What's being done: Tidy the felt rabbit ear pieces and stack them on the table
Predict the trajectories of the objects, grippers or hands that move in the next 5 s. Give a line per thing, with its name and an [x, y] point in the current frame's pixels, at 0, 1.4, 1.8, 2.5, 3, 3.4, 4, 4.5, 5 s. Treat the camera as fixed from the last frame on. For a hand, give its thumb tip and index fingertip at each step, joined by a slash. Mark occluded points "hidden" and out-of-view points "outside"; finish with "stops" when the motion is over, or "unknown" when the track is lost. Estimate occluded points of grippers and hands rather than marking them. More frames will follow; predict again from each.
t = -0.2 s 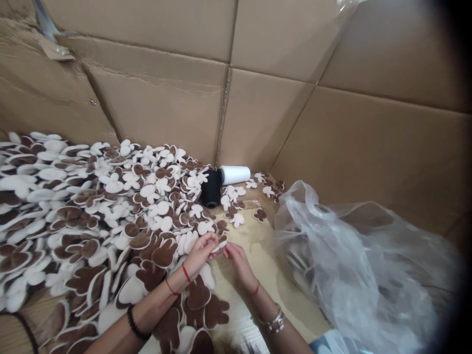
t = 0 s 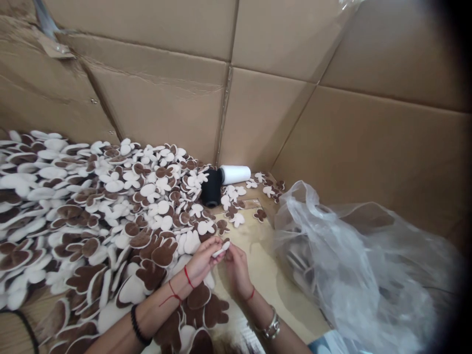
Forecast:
small brown and white felt rabbit piece: hidden hidden hidden [205, 240] [210, 242] [216, 258] [219, 251] stops
left hand: [225, 244]/[221, 246] [224, 250]/[220, 246] [223, 244]/[218, 251] [205, 245]/[205, 238] [207, 242]/[211, 241] [216, 258]/[219, 245] [216, 257]/[218, 252] [218, 257]/[217, 254] [217, 248]/[218, 252]

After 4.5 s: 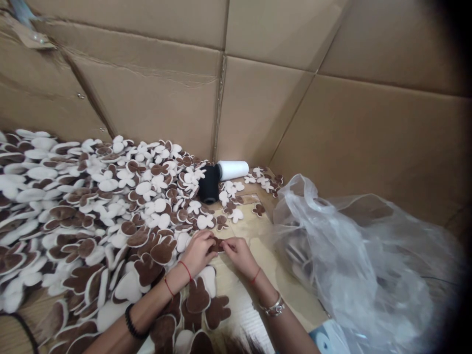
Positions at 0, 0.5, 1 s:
left hand: [218, 253]/[216, 250] [216, 245]/[217, 248] [215, 243]/[216, 244]

